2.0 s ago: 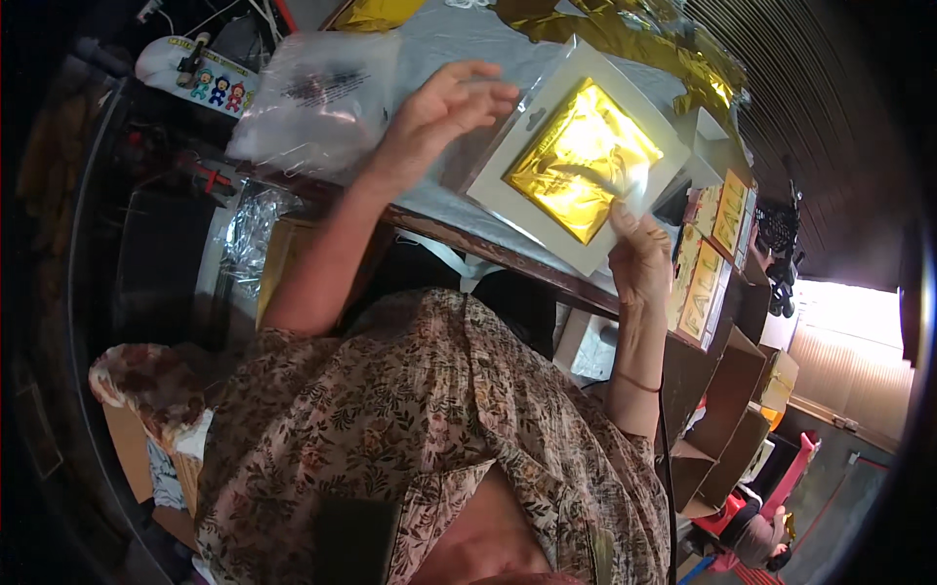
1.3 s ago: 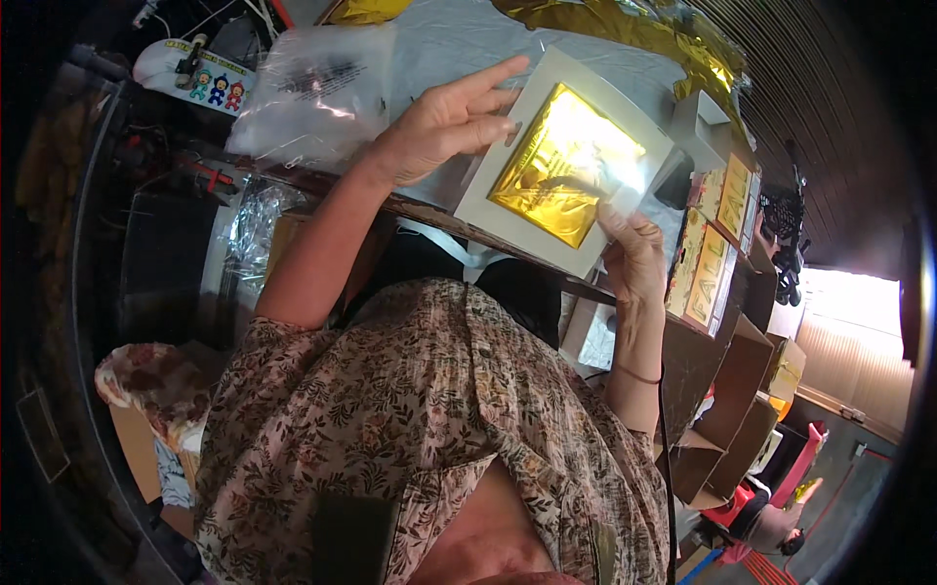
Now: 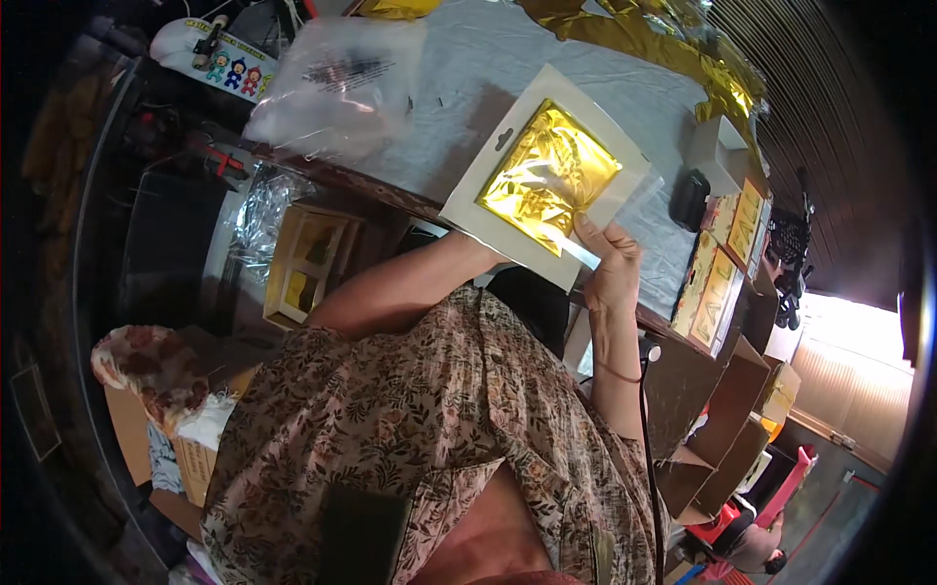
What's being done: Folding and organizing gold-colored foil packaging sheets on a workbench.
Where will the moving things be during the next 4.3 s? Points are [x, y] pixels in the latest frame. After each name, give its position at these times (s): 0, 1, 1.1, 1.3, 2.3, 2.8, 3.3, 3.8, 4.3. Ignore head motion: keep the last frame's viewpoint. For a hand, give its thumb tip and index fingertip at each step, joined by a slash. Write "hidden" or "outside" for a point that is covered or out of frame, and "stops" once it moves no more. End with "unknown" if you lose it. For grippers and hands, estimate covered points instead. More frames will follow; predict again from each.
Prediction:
gold foil packet on white card in clear sleeve: [549, 175] [569, 176] [568, 170] [571, 146] [567, 156] [559, 159] [567, 162] [565, 165] [557, 177]
left hand: [539, 169]/[563, 169] [578, 119]/[572, 117] [572, 108]/[566, 109] [558, 93]/[548, 95] [530, 172]/[548, 110] [534, 98]/[529, 76] [541, 72]/[536, 61] [551, 80]/[560, 94] [552, 95]/[560, 105]
right hand: [583, 220]/[577, 211] [684, 176]/[670, 168] [693, 172]/[677, 166] [634, 142]/[625, 144] [614, 171]/[624, 138] [625, 137]/[644, 122] [642, 134]/[640, 134] [635, 140]/[629, 136] [633, 158]/[630, 153]

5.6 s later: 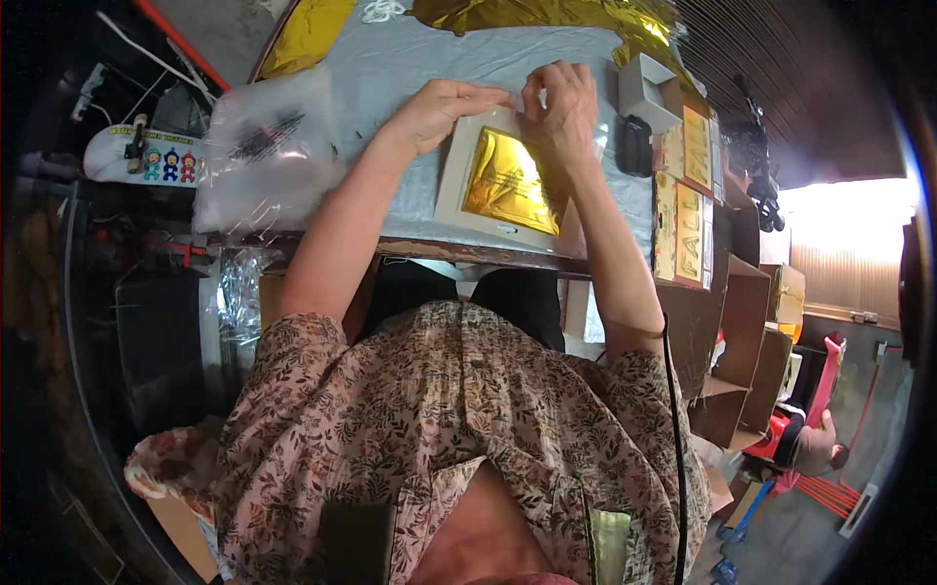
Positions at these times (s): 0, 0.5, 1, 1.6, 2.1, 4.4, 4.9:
gold foil packet on white card in clear sleeve: [511, 180] [493, 159] [515, 173] [512, 181] [514, 180] [459, 146] [488, 159]
left hand: [494, 101]/[506, 101] [460, 82]/[473, 80] [483, 84]/[500, 90] [489, 91]/[502, 100] [488, 91]/[505, 106] [422, 78]/[430, 72] [450, 85]/[457, 82]
right hand: [539, 82]/[542, 83] [788, 309]/[796, 296] [727, 244]/[739, 223] [509, 85]/[505, 73] [507, 94]/[501, 76] [695, 323]/[680, 324] [714, 245]/[734, 229]

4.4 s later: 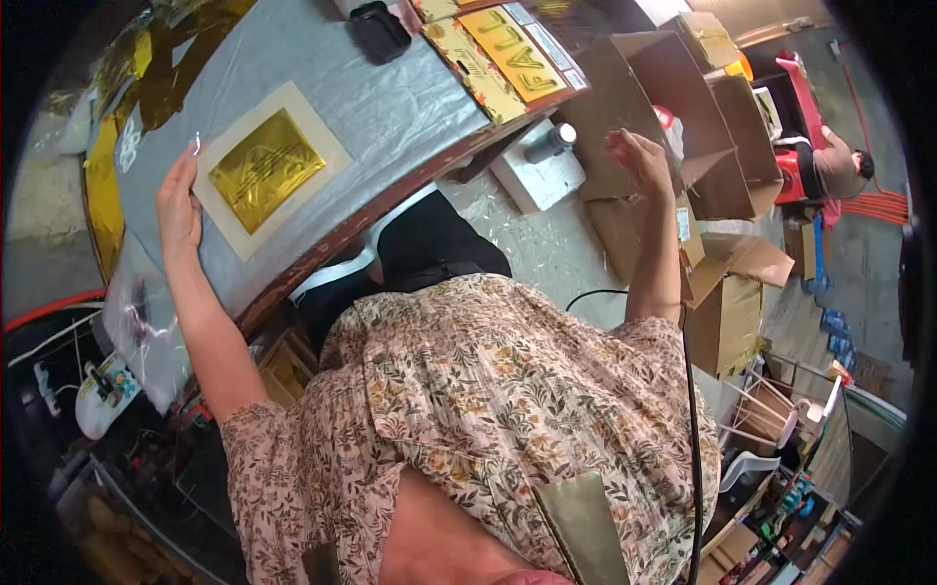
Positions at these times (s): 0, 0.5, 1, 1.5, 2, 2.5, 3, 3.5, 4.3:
left hand: [189, 160]/[196, 146] [202, 150]/[212, 135] [206, 147]/[218, 133] [222, 160]/[217, 150] [225, 161]/[221, 151] [213, 179]/[226, 159] [213, 189]/[230, 155] [205, 207]/[220, 165] [228, 126]/[225, 135]
right hand: [624, 130]/[610, 141] [560, 43]/[574, 10] [303, 66]/[299, 71] [306, 89]/[309, 80] [310, 93]/[310, 86] [322, 85]/[306, 87] [283, 140]/[266, 105] [287, 141]/[280, 94] [303, 127]/[299, 77]

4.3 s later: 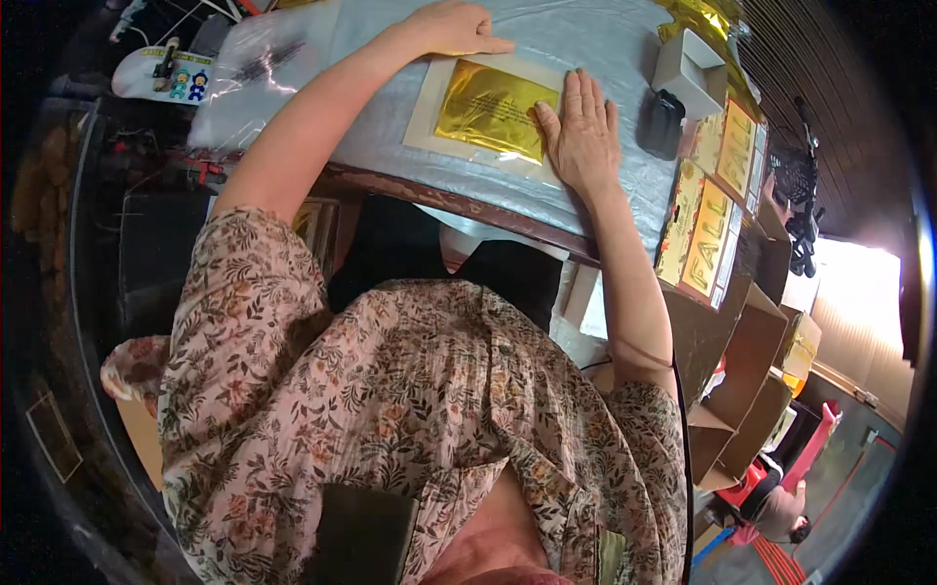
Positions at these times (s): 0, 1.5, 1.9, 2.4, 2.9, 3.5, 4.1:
gold foil packet on white card in clear sleeve: [495, 111] [219, 276] [280, 256] [286, 231] stops
left hand: [492, 36]/[479, 36] [238, 311]/[239, 302] [297, 270]/[299, 273] [244, 252]/[236, 246] outside outside outside
right hand: [540, 107]/[575, 72] [559, 100]/[545, 100] [563, 114]/[552, 110] [556, 129]/[543, 133] [544, 32]/[541, 31] outside outside

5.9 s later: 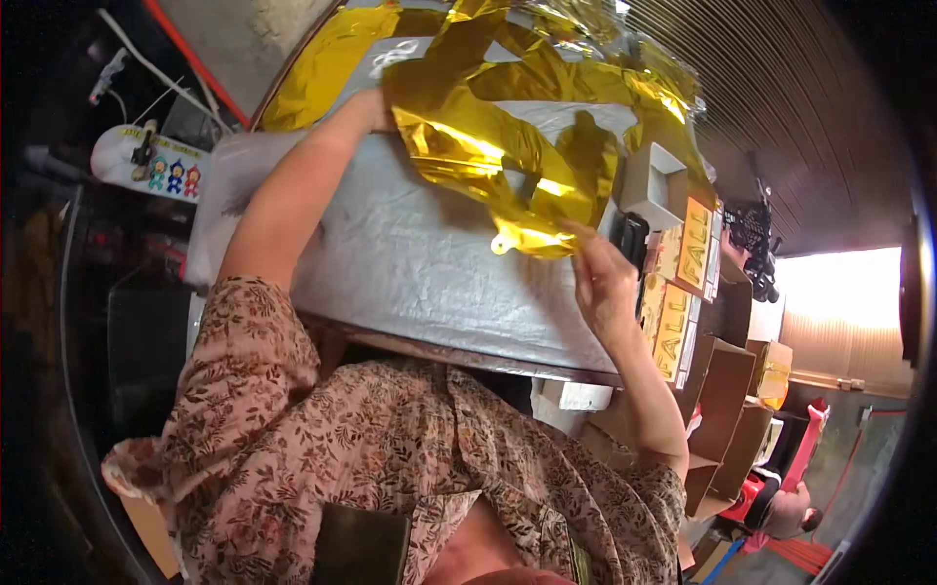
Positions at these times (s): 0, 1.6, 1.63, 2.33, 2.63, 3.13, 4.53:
gold foil letter A balloon: [505, 154] [462, 204] [463, 204] [494, 195] stops
stack of clear plastic bags with printed warning: [234, 205] [271, 213] [268, 213] [273, 209] [258, 215] [261, 212] [248, 195]
left hand: [432, 73]/[451, 77] [314, 127]/[297, 93] [318, 130]/[291, 91] [226, 155]/[203, 146] [223, 188]/[209, 178] [225, 181]/[208, 167] [566, 10]/outside
right hand: [575, 251]/[568, 226] [490, 267]/[501, 218] [493, 267]/[503, 218] [354, 233]/[376, 186] [296, 249]/[332, 203] [337, 139]/[358, 114] [550, 187]/[572, 162]

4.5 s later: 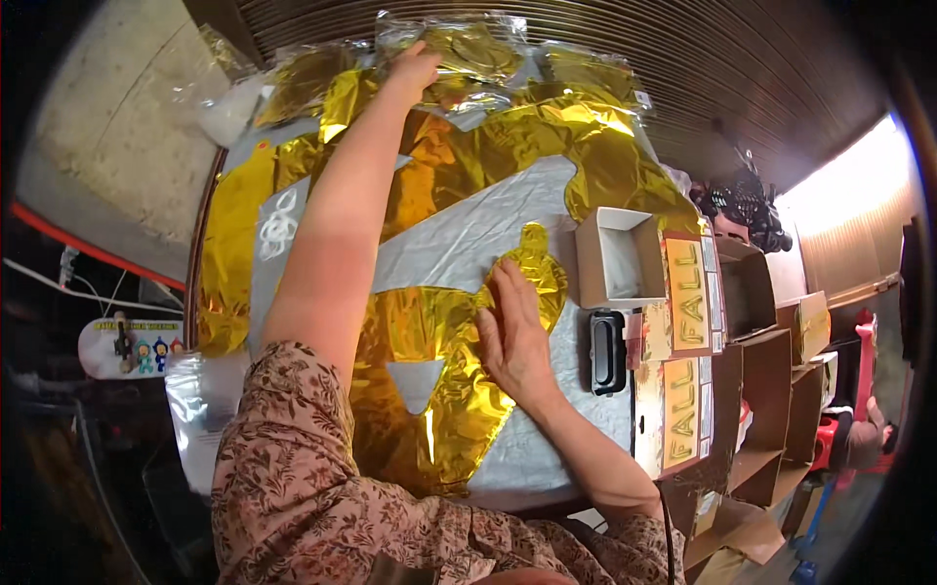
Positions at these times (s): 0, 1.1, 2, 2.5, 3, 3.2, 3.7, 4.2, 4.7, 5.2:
clear bag of gold foil balloons: [461, 48] [442, 60] [438, 455] [450, 480] [427, 521] [422, 545] [415, 577] outside [381, 556] [382, 548]
left hand: [441, 57]/[422, 45] [386, 33]/[401, 37] [366, 427]/[405, 371] [356, 416]/[418, 406] [327, 534]/[288, 433] [438, 529]/[441, 492] [446, 561]/[440, 537] outside [401, 536]/[411, 514] [396, 513]/[411, 498]
right hand: [486, 313]/[501, 270] [474, 312]/[493, 269] [545, 435]/[531, 409] [603, 452]/[584, 407] [535, 504]/[518, 484] [524, 532]/[512, 507] [490, 575]/outside outside [455, 552]/[453, 569] [466, 524]/[442, 546]

